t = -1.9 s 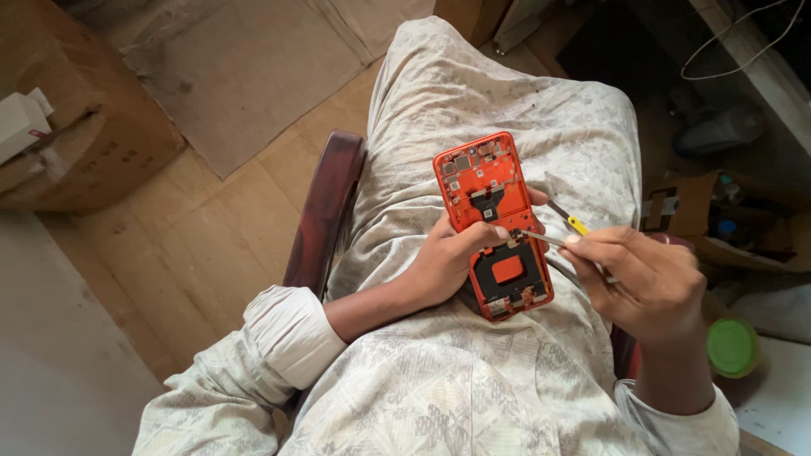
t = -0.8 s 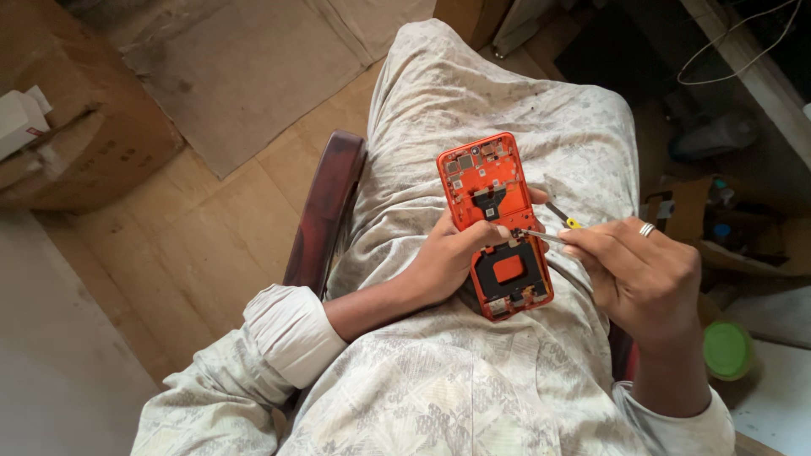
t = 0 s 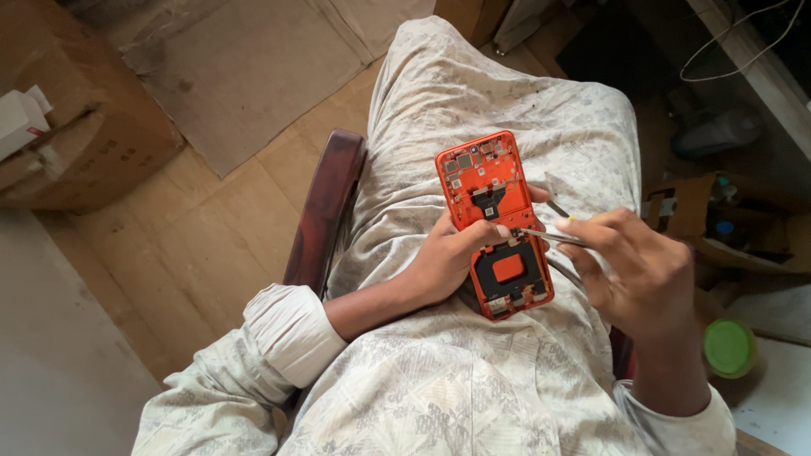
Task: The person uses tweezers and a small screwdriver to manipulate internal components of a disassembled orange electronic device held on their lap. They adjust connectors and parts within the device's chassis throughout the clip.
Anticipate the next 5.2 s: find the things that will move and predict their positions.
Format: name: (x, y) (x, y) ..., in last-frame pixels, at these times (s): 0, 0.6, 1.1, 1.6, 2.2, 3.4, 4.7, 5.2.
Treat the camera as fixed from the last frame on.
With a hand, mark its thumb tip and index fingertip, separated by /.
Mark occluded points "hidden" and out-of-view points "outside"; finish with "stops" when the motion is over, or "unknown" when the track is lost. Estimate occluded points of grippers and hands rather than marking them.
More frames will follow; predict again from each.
metal tweezers: (564, 239) (556, 240) (555, 238) (557, 239) (555, 239) (561, 241) (545, 235) (547, 238)
left hand: (498, 231)/(536, 197) (496, 235)/(535, 202) (500, 232)/(540, 198) (499, 231)/(540, 197) (497, 229)/(535, 197) (500, 216)/(529, 181) stops

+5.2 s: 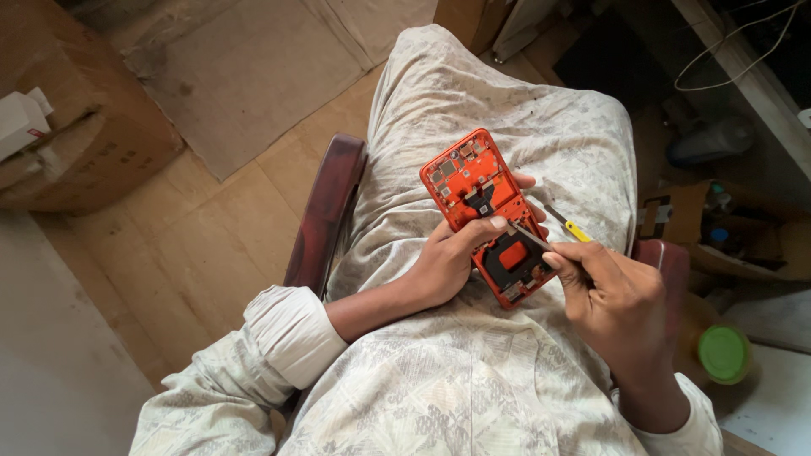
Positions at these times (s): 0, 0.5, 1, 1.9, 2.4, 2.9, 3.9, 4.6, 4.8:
opened orange flip phone: (490, 218) (489, 215) (494, 221) (423, 169) (425, 194) (416, 196) stops
metal tweezers: (542, 243) (547, 237) (540, 244) (590, 234) (573, 233) (534, 222) (515, 227) (495, 208) (497, 211)
small yellow-handled blade tool: (570, 227) (570, 227) (570, 227) (570, 227) (570, 227) (564, 224) (557, 221) (584, 238) (556, 229)
left hand: (499, 221)/(528, 183) (500, 220)/(527, 179) (503, 236)/(534, 187) (422, 177)/(427, 168) (417, 191)/(415, 152) (507, 221)/(519, 208) (511, 233)/(518, 231) (486, 213)/(510, 214) (488, 214)/(514, 218)
right hand: (547, 255)/(560, 247) (558, 247)/(563, 238) (546, 257)/(554, 238) (583, 242)/(597, 224) (567, 241)/(574, 220) (557, 226)/(539, 226) (550, 224)/(561, 214) (598, 223)/(562, 226) (552, 238)/(542, 233)

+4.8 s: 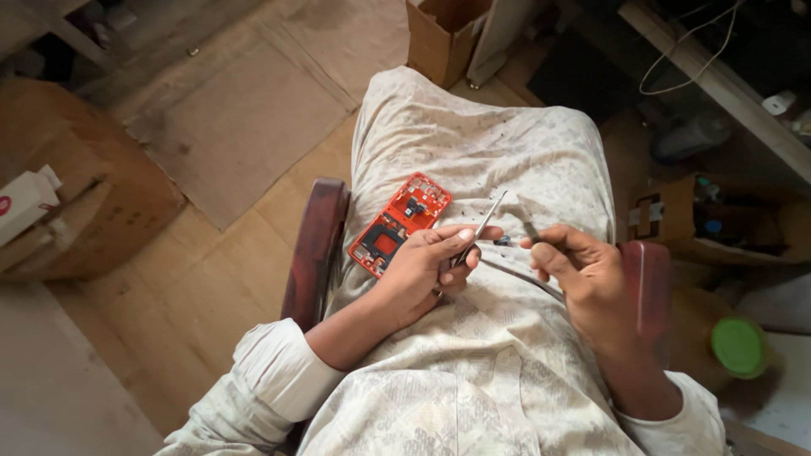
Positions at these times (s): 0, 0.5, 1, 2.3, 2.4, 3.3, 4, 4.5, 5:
metal tweezers: (479, 231) (487, 238) (491, 239) (504, 248) (501, 251) (494, 246) (516, 267) (517, 306) (518, 284)
small yellow-handled blade tool: (537, 241) (544, 247) (554, 256) (547, 239) stops
left hand: (471, 234)/(497, 235) (478, 242)/(504, 244) (480, 244)/(505, 246) (493, 259)/(510, 262) (493, 262)/(508, 273) (487, 248)/(502, 272) (504, 283)/(508, 268) (503, 319)/(511, 310) (507, 293)/(503, 300)
right hand: (536, 249)/(527, 246) (526, 249)/(523, 233) (518, 259)/(515, 236) (525, 242)/(549, 221) (524, 244)/(545, 235) (541, 242)/(546, 224) (543, 269)/(543, 263) (562, 322)/(568, 321) (527, 255)/(521, 256)

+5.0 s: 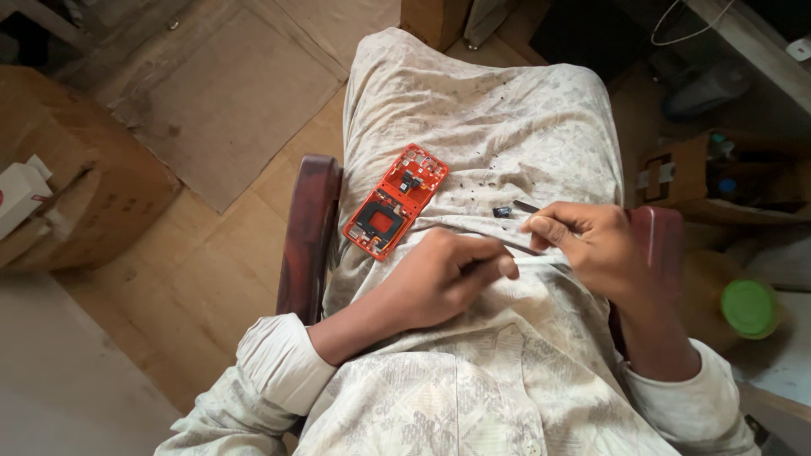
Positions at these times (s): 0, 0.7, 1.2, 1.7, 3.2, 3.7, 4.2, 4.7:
metal tweezers: (520, 260) (513, 228) (521, 226) (525, 229) (509, 214) (509, 207) (509, 211) (519, 219)
left hand: (508, 270)/(505, 277) (499, 245)/(505, 229) (495, 250)/(508, 223) (495, 257)/(510, 230) (494, 239)/(502, 237) (484, 241)/(495, 212) (484, 246)/(495, 215) (497, 244)/(502, 244)
right hand: (530, 228)/(523, 228) (550, 216)/(547, 212) (559, 214)/(550, 208) (564, 215)/(554, 209) (545, 189)/(529, 200) (551, 192)/(541, 186) (544, 197)/(534, 192) (551, 202)/(547, 205)

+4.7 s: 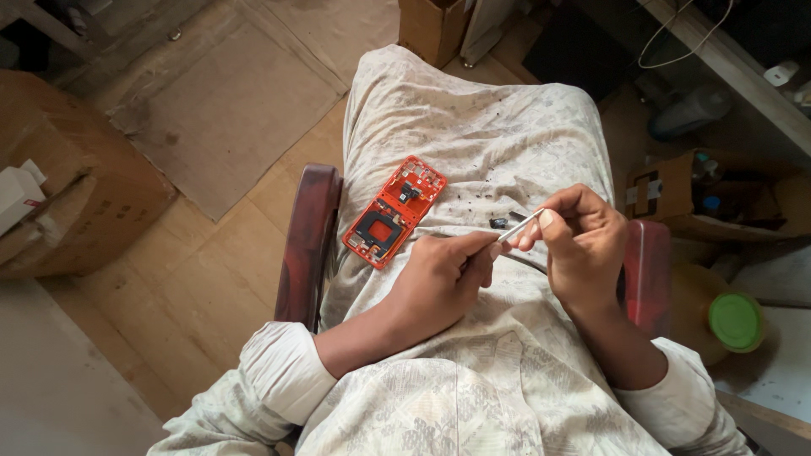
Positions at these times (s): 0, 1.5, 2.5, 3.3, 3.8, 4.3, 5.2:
opened orange flip phone: (395, 212) (395, 212) (395, 212) (395, 212) (395, 212) (395, 212) (411, 204)
metal tweezers: (514, 229) (504, 220) (518, 229) (533, 243) stops
right hand: (545, 213)/(541, 215) (525, 229)/(530, 235) (533, 222)/(519, 225) stops

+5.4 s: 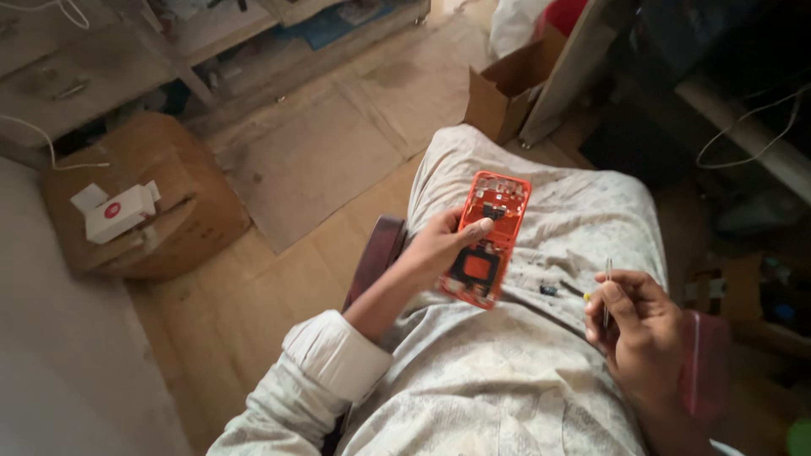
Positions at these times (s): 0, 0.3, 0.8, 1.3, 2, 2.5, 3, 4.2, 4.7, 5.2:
opened orange flip phone: (485, 239) (517, 262) (522, 284) (519, 277) (547, 286) (542, 286) (560, 298) (541, 299) (537, 296) (534, 307)
metal tweezers: (607, 300) (623, 298) (604, 306) (580, 303) (616, 298) (609, 311) (603, 321) (607, 334) (612, 327) (621, 354)
left hand: (490, 224)/(497, 228) (510, 240)/(528, 240) (510, 252)/(556, 268) (492, 230)/(541, 242) (517, 226)/(578, 240) (513, 228)/(573, 243) (537, 253)/(585, 273) (546, 291)/(574, 264) (545, 313)/(567, 260) (535, 317)/(571, 269)
right hand: (609, 290)/(599, 282) (629, 289)/(612, 272) (606, 312)/(608, 293) (579, 314)/(582, 293) (619, 312)/(628, 289) (612, 318)/(616, 299) (607, 331)/(615, 315) (616, 340)/(619, 324) (608, 331)/(614, 322) (619, 356)/(637, 345)

